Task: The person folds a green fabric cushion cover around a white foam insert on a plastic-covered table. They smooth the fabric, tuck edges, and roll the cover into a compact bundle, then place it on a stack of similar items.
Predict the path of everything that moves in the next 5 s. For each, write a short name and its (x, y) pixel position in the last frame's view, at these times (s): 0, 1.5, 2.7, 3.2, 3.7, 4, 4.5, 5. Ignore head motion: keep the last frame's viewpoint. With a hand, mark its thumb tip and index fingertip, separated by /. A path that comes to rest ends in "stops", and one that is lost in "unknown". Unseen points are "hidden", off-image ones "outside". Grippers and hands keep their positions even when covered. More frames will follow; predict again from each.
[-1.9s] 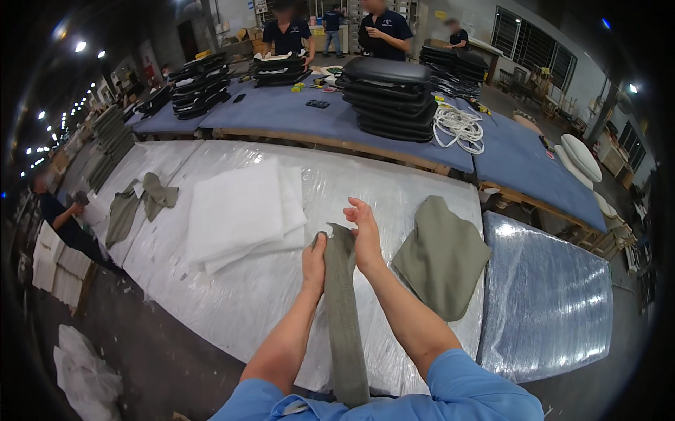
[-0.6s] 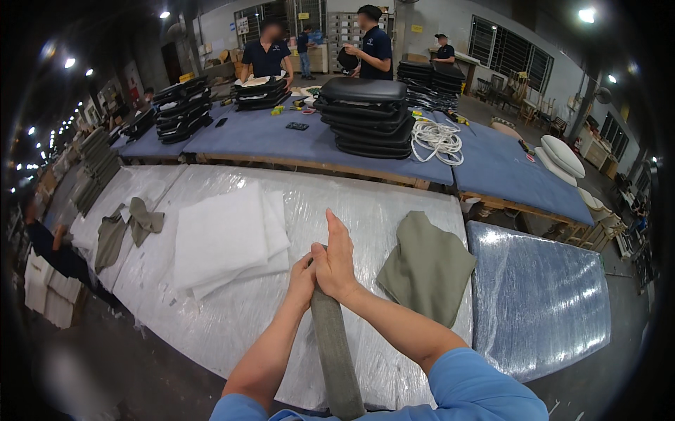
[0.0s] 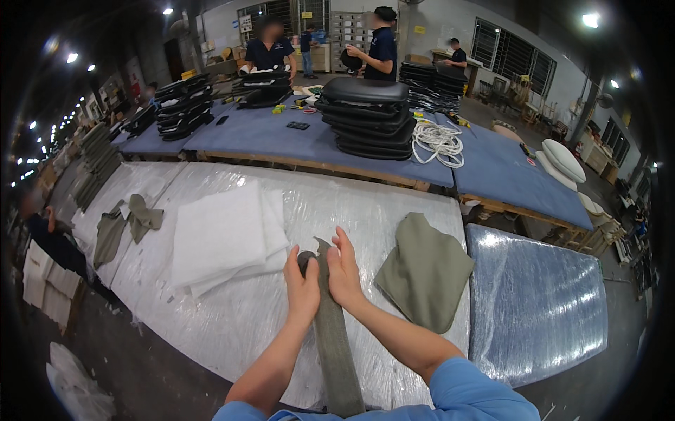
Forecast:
green fabric-covered cushion: (332, 333) (339, 339) (328, 347) (332, 332) (336, 332) (336, 332) (328, 339) (321, 330)
left hand: (309, 262)/(297, 250) (323, 272)/(310, 249) (325, 282)/(317, 261) (335, 317)/(338, 291) (332, 292)/(329, 276) (339, 295)/(339, 274) (326, 281)/(326, 262) (306, 284)/(312, 276)
right hand: (329, 250)/(336, 229) (315, 270)/(326, 236) (316, 303)/(317, 267) (314, 337)/(314, 289) (336, 321)/(338, 281) (315, 329)/(323, 279) (333, 300)/(330, 265) (360, 274)/(352, 256)

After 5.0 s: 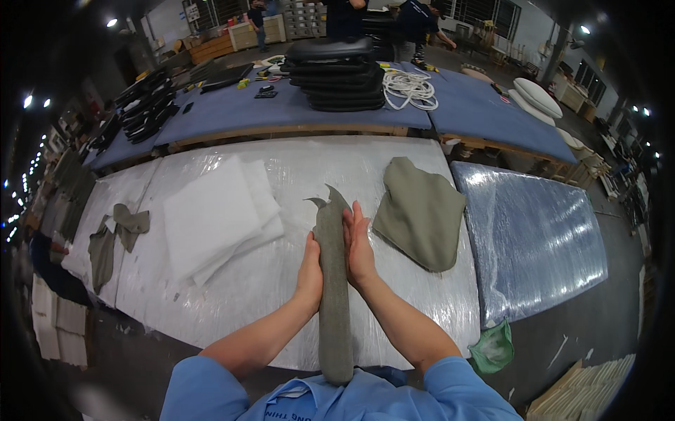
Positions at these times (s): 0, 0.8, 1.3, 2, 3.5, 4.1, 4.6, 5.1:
green fabric-covered cushion: (334, 284) (331, 287) (328, 281) (320, 282) (323, 282) (313, 259) (305, 248) (304, 240)
left hand: (310, 239)/(314, 232) (313, 250)/(312, 236) (318, 283)/(311, 262) (312, 308)/(309, 285) (320, 335)/(314, 301) (304, 284)/(303, 263) (289, 202)/(309, 202) (314, 237)/(288, 207)
right hand: (363, 218)/(350, 204) (351, 244)/(341, 225) (328, 269)/(341, 239) (329, 318)/(331, 276) (329, 349)/(342, 297) (321, 284)/(329, 252) (318, 205)/(311, 188) (317, 198)/(302, 197)

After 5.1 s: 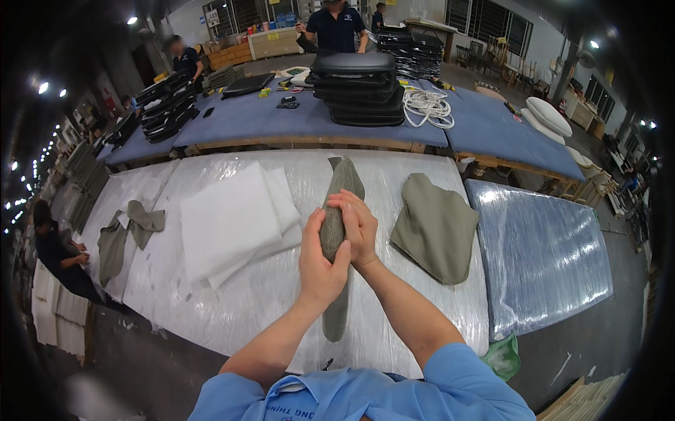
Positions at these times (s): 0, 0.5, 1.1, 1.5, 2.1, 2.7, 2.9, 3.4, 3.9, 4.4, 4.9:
green fabric-covered cushion: (334, 244) (344, 252) (335, 265) (336, 264) (350, 259) (348, 267) (349, 269) (354, 272) (354, 274) (340, 275) (342, 300)
left hand: (344, 242)/(321, 212) (339, 292)/(323, 255) (318, 330)/(300, 295) (327, 325)/(298, 280) (347, 338)/(328, 289) (344, 250)/(335, 236) (339, 253)/(336, 237) (356, 226)/(348, 213) (353, 233)/(344, 213) (318, 297)/(331, 292) (328, 286)/(324, 264)
right hand: (348, 206)/(333, 204) (344, 228)/(336, 218) (305, 283)/(318, 275) (306, 271)/(313, 262) (329, 289)/(339, 281) (353, 232)/(357, 213) (336, 237)/(350, 214) (372, 211)/(374, 202) (358, 217)/(375, 197) (356, 281)/(355, 260) (357, 301)/(355, 279)

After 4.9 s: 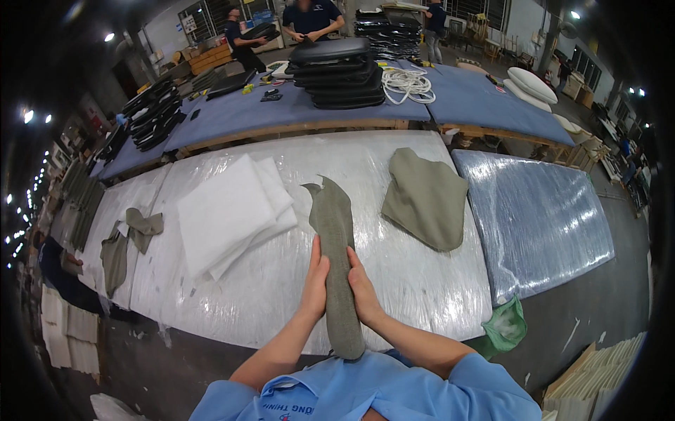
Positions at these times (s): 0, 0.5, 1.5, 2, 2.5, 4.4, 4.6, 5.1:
green fabric-covered cushion: (339, 269) (343, 264) (343, 261) (343, 262) (342, 254) (362, 329) (361, 336) (355, 340)
left hand: (323, 256)/(319, 237) (337, 238)/(325, 217) (318, 191)/(320, 182) (323, 225)/(321, 213) (332, 266)/(327, 248) (286, 323)/(283, 324) (287, 332)/(283, 326) (308, 332)/(299, 308)

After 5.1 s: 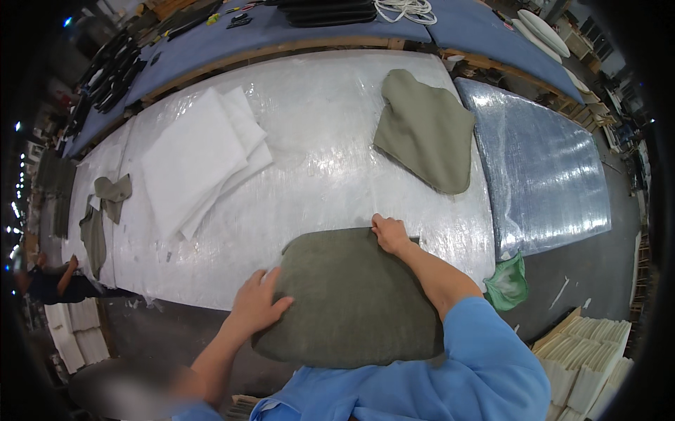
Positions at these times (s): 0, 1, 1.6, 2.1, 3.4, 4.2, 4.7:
left hand: (292, 298)/(278, 268) (349, 226)/(341, 230) (345, 232)/(335, 236) (332, 230)/(321, 238) (316, 225)/(305, 236) stops
right hand: (373, 229)/(375, 225) (362, 223)/(368, 230) (360, 216)/(367, 223) (366, 228)/(377, 228) (370, 209)/(380, 217) stops

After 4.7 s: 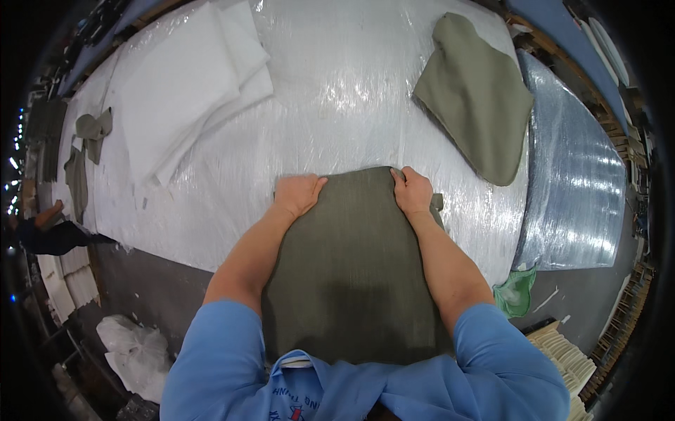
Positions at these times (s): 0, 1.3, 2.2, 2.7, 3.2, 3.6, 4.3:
green fabric-covered cushion: (353, 268) (347, 260) (330, 170) (332, 181) (317, 177) (288, 151) (322, 143)
left hand: (326, 180)/(309, 190) (305, 258)/(331, 259) (290, 180)/(273, 138) (293, 189)/(269, 144) (249, 190)/(251, 128) (213, 115)/(181, 77) (293, 102)/(228, 62)
right hand: (392, 170)/(403, 181) (325, 225)/(332, 201) (356, 140)/(324, 116) (373, 190)/(343, 140) (369, 164)/(328, 112) (282, 42)/(249, 28) (332, 78)/(286, 50)

